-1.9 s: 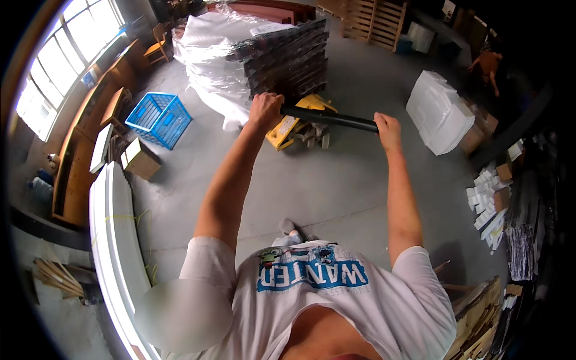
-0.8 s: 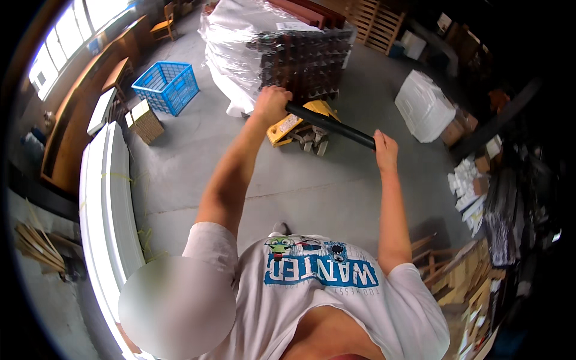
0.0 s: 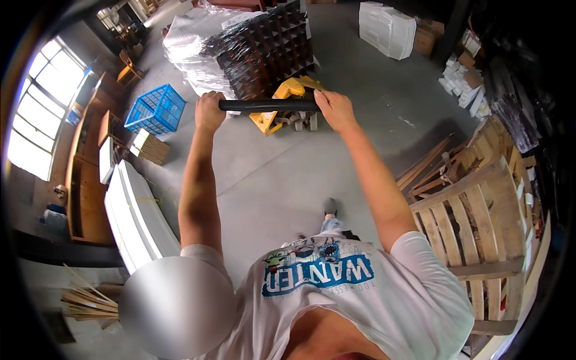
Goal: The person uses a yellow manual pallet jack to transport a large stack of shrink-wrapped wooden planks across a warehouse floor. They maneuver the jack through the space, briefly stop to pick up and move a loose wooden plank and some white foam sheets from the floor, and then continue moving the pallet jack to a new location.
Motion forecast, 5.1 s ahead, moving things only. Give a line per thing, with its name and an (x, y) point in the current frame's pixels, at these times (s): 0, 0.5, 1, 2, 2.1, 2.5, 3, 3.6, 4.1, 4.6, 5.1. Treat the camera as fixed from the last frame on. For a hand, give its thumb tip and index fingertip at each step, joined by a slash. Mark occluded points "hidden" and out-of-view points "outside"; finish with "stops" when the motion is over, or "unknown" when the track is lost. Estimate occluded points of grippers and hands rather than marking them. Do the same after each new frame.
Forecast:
yellow pallet jack with black handle: (286, 102) (276, 155) (292, 184) (286, 143) (294, 133) (306, 161) (363, 148) (314, 318) outside outside outside
shrink-wrapped stack of dark wooden planks: (248, 49) (224, 91) (262, 93) (271, 46) (280, 46) (273, 64) (311, 63) (300, 299) outside outside outside
left hand: (220, 103)/(222, 101) (215, 164)/(220, 156) (180, 150)/(178, 133) (164, 90)/(169, 95) (157, 95)/(165, 98) (135, 120)/(144, 115) (156, 81)/(156, 95) (195, 283)/(184, 277) outside outside outside
right hand: (317, 92)/(320, 102) (333, 162)/(338, 171) (304, 145)/(317, 146) (292, 110)/(306, 97) (290, 119)/(302, 104) (305, 71)/(305, 67) (222, 146)/(243, 129) (360, 294)/(368, 279) (384, 349)/(392, 341) outside outside

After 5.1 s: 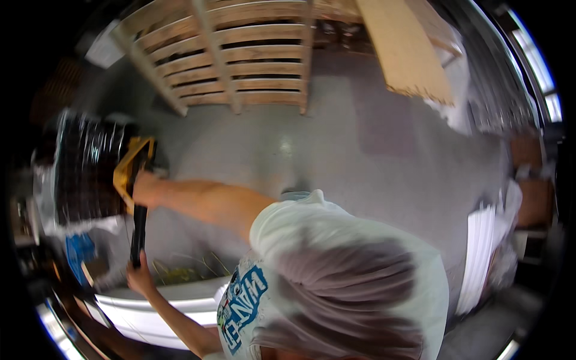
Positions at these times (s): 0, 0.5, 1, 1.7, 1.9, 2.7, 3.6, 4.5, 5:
yellow pallet jack with black handle: (133, 171) (141, 166) (152, 237) (295, 178) (337, 195) (448, 273) (495, 216) (512, 208) (513, 207)
shrink-wrapped stack of dark wooden planks: (83, 171) (79, 158) (100, 232) (153, 145) (205, 162) (469, 306) (517, 229) (533, 210) (535, 213)
left hand: (143, 252)/(134, 263) (170, 276)/(157, 279) (221, 288)/(211, 293) (334, 295)/(327, 300) (360, 294)/(352, 299) (448, 263)/(447, 265) (499, 227)/(497, 228) (511, 197)/(508, 202) (502, 153)/(502, 153)
right hand: (149, 203)/(148, 201) (173, 210)/(170, 212) (248, 201)/(241, 193) (366, 211)/(356, 207) (391, 215)/(381, 210) (470, 206)/(469, 195) (503, 186)/(501, 180) (514, 204)/(514, 202) (514, 229)/(516, 226)

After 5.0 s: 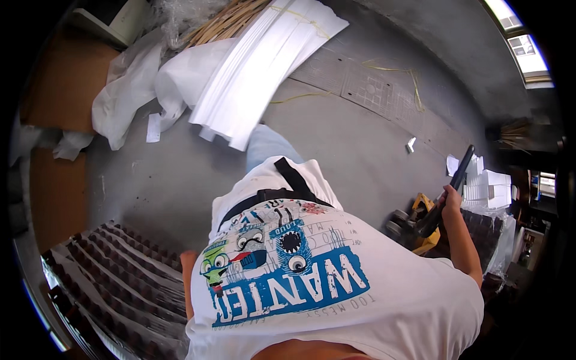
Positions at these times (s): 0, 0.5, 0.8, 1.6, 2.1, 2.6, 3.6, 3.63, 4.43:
yellow pallet jack with black handle: (423, 221) (435, 198) (437, 243) (441, 290) (472, 311) (506, 324) hidden hidden hidden
shrink-wrapped stack of dark wooden planks: (484, 243) (483, 239) (484, 269) (487, 309) (501, 319) (521, 320) hidden hidden hidden
left hand: (197, 249)/(194, 249) (227, 83)/(232, 60) (385, 86)/(433, 103) (395, 79)/(399, 89) (518, 85)/(539, 119) unknown
right hand: (445, 185)/(447, 191) (403, 125)/(405, 132) (355, 139)/(363, 144) (349, 263)/(352, 275) (481, 313)/(491, 322) unknown

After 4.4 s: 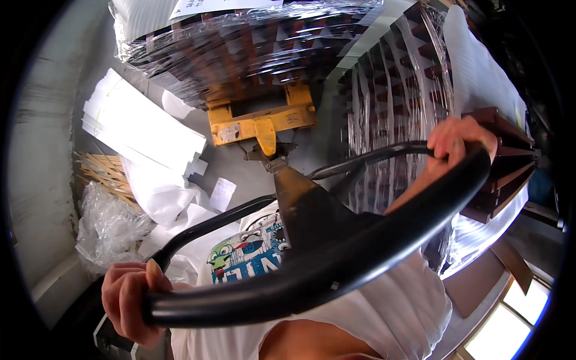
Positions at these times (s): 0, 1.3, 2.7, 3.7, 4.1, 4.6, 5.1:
yellow pallet jack with black handle: (265, 130) (300, 161) (247, 92) (326, 16) (311, 23) (306, 31) (300, 53)
shrink-wrapped stack of dark wooden planks: (248, 40) (276, 22) (186, 9) outside outside outside outside
left hand: (148, 259)/(122, 272) (151, 242)/(134, 261) outside outside outside outside outside
right hand: (459, 131)/(464, 127) (458, 164)/(467, 178) (453, 121)/(467, 121) (460, 56)/(465, 56) (453, 49)/(457, 49) (461, 47)/(466, 51) (481, 66)/(485, 76)

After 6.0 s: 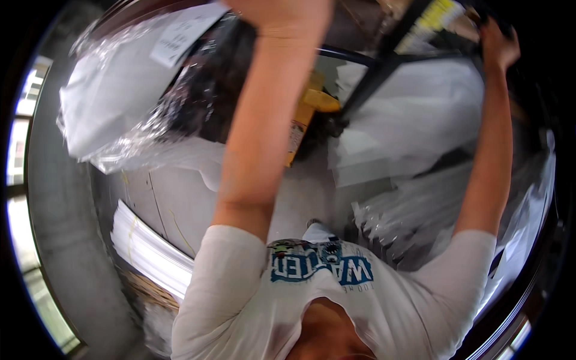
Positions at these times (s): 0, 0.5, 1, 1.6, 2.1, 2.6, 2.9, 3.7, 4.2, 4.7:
yellow pallet jack with black handle: (317, 108) (348, 97) (380, 55) (391, 45) (350, 7) (325, 25) (311, 46) (313, 21) (320, 19) (310, 32)
shrink-wrapped stack of dark wooden planks: (167, 90) (196, 49) (219, 2) outside outside outside (247, 8) outside outside outside
left hand: outside outside (399, 32)/(392, 0) (307, 38)/(284, 28) (327, 70)/(303, 59) (253, 136)/(239, 143) (224, 144)/(210, 154) (256, 132)/(248, 144) (284, 77)/(286, 80) (238, 85)/(245, 93)
right hand: (490, 19)/(493, 22) outside outside outside outside outside outside outside outside outside

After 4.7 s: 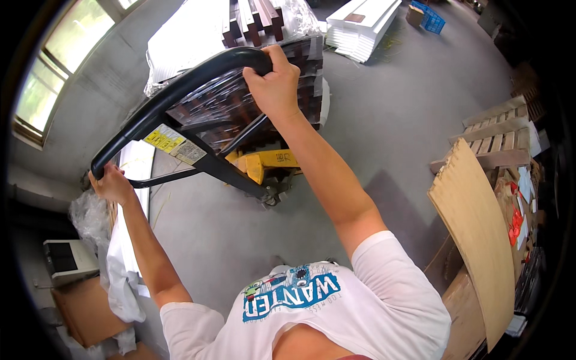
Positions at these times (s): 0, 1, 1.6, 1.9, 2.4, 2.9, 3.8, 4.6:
yellow pallet jack with black handle: (256, 167) (212, 170) (197, 162) (214, 148) (243, 151) (276, 135) (209, 120) (176, 137)
shrink-wrapped stack of dark wooden planks: (239, 67) (192, 106) (189, 115) (211, 115) (223, 85) (259, 55) (197, 54) (173, 107)
left hand: (103, 157)/(107, 165) (123, 98)/(119, 103) (113, 109)/(111, 110) unknown
right hand: (245, 69)/(259, 58) (254, 26)/(258, 29) (251, 28)/(252, 32) (240, 26)/(237, 25) (225, 32)/(237, 30) (216, 41)/(229, 36) (227, 39)/(233, 39) (194, 21)/(211, 36)

